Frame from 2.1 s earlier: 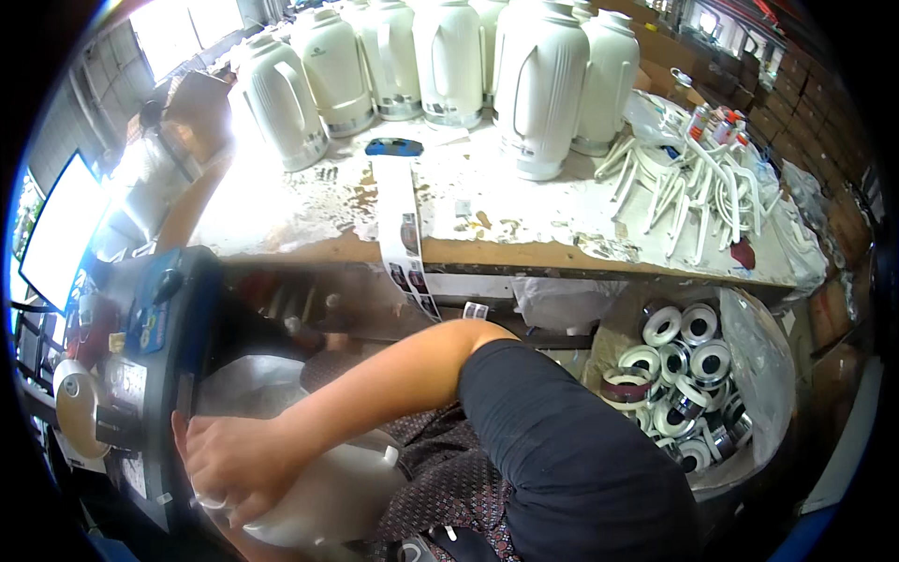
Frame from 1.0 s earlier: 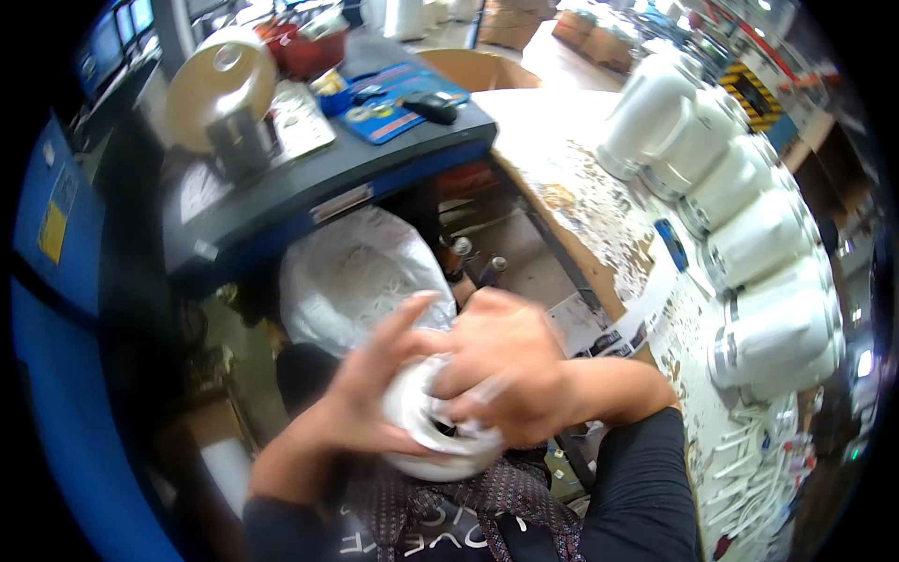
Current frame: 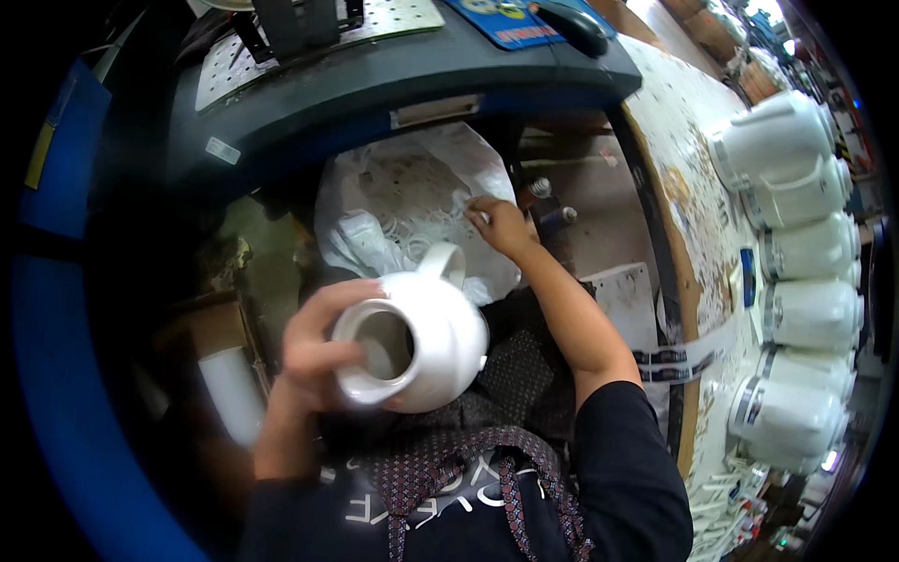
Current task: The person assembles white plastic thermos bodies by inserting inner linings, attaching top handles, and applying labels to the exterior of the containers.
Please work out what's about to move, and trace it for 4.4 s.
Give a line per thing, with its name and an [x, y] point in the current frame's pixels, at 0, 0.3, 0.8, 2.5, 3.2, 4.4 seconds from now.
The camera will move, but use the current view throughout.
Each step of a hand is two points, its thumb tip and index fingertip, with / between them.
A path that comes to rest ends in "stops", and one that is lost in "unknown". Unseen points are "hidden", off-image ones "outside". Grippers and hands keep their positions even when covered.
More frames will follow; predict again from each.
white plastic thermos body: [414, 341] [498, 432] [544, 456] outside outside outside
white plastic thermos body with logo: outside outside outside outside [123, 91] [409, 271]
translucent gasket ring: [475, 218] [550, 348] [576, 354] hidden hidden hidden
left hand: [403, 397]/[358, 359] [485, 480]/[438, 445] [526, 460]/[563, 428] outside [147, 230]/[129, 219] [383, 107]/[390, 90]
right hand: [471, 214]/[471, 208] [552, 323]/[562, 329] [577, 363]/[571, 342] outside outside [558, 499]/[557, 501]

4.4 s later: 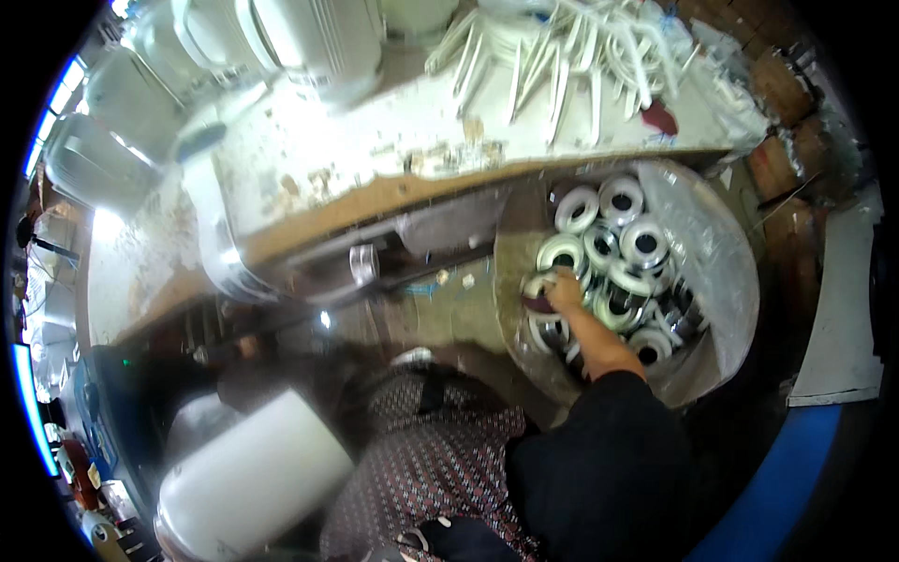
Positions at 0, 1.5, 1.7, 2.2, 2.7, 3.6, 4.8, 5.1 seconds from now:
white plastic thermos body with logo: [253, 478] [267, 526] [256, 512] outside outside outside [223, 523] [242, 523]
chrome and purple thermos base: [545, 291] [256, 369] [217, 387] [209, 493] [180, 447] [189, 529] hidden hidden
left hand: [157, 511]/[154, 498] outside outside outside/[268, 558] outside outside [197, 535]/[190, 537] [219, 528]/[208, 526]
right hand: [537, 279]/[545, 276] [270, 391]/[249, 341] [231, 410]/[217, 363] [272, 511]/[207, 497] [206, 479]/[170, 414] [218, 523]/[155, 488] [509, 82]/[523, 71] [526, 34]/[529, 37]

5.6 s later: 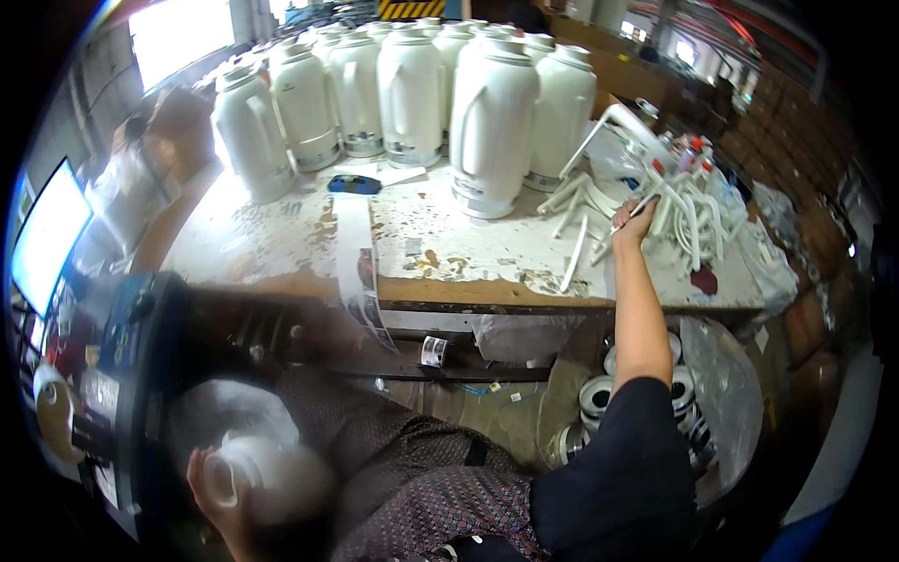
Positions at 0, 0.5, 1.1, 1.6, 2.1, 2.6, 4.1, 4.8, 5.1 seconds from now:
white plastic thermos body with logo: [267, 481] [295, 482] [314, 517] [345, 511] [361, 412] [379, 444] [529, 124] stops
white U-shaped carry handle: [622, 124] [245, 506] [194, 383] [199, 411] [194, 439] [176, 413] hidden hidden hidden
printed label sticker: hidden hidden hidden hidden hidden hidden [381, 268] [381, 309] [381, 327]
left hand: [247, 481]/[189, 448] [298, 506]/[263, 498] [272, 530]/[239, 537] [314, 542]/[263, 540] [229, 490]/[220, 468] [263, 507]/[246, 493] [321, 463]/[325, 468] [275, 478]/[275, 473] outside
right hand: [659, 194]/[629, 202] [308, 454]/[295, 419] [245, 426]/[255, 453] [251, 445]/[248, 454] [222, 414]/[224, 409] [256, 497]/[236, 496] [386, 267]/[378, 234] [404, 281]/[398, 264] [371, 314]/[367, 310]

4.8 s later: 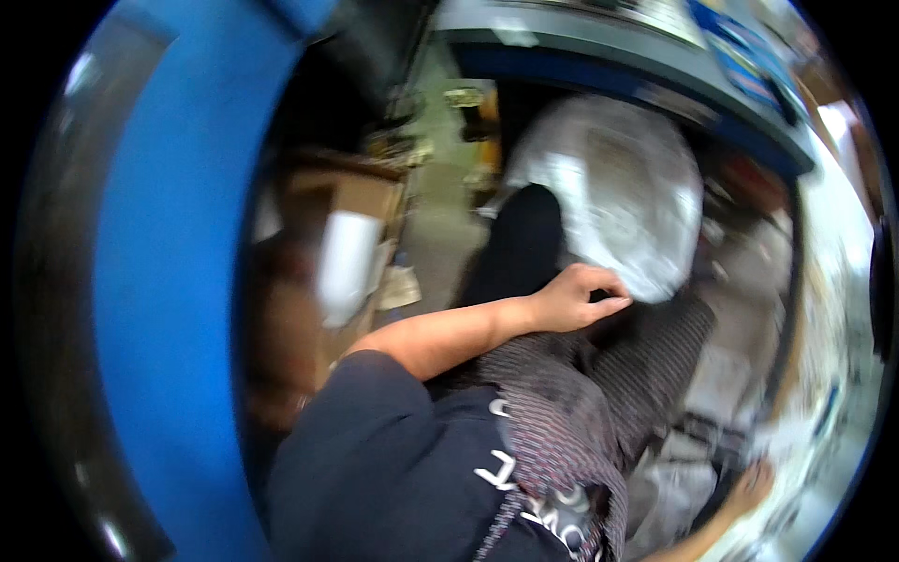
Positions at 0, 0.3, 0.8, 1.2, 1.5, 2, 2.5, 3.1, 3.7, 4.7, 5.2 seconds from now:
white plastic thermos body: [347, 264] [347, 264] [375, 246] [698, 319] [640, 296] [653, 308] [643, 314] [638, 315] [622, 317] [648, 429] [635, 346]
printed label sticker: [736, 454] [723, 455] [582, 234] [790, 349] [730, 368] [607, 391] [599, 401] [592, 400] [615, 445] hidden hidden
white plastic sprue piece: hidden hidden hidden hidden [716, 190] [716, 200] hidden hidden [682, 108] [680, 454] [751, 333]
left hand: [605, 295]/[609, 291] [380, 217]/[369, 190] [408, 257]/[382, 254] [598, 413]/[643, 382] [556, 349]/[613, 343] [566, 418]/[577, 378] [580, 390]/[566, 382] [565, 381]/[551, 362] [608, 167]/[629, 89] [700, 439]/[795, 200] [613, 385]/[653, 277]
right hand: [742, 457]/[757, 457] [738, 450]/[742, 448] [615, 305]/[621, 262] [689, 381]/[736, 362] [589, 390]/[615, 370] [623, 416]/[643, 416] [613, 418]/[620, 423] [605, 417]/[625, 418] [674, 407]/[690, 368] [658, 486]/[689, 439] [823, 364]/[811, 354]

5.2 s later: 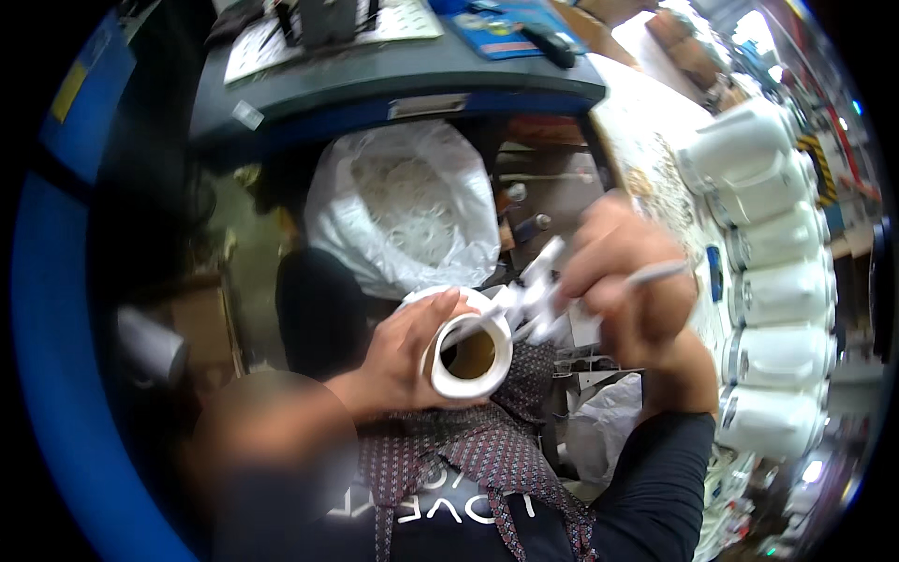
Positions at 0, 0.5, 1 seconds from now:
white plastic thermos body: [461, 344] [420, 298] [416, 307]
translucent gasket ring: hidden [414, 198] [505, 280]
left hand: [465, 382]/[436, 286] [434, 339]/[419, 291] [419, 325]/[403, 288]
right hand: [640, 286]/[626, 280] [430, 207]/[420, 197] [502, 267]/[507, 279]

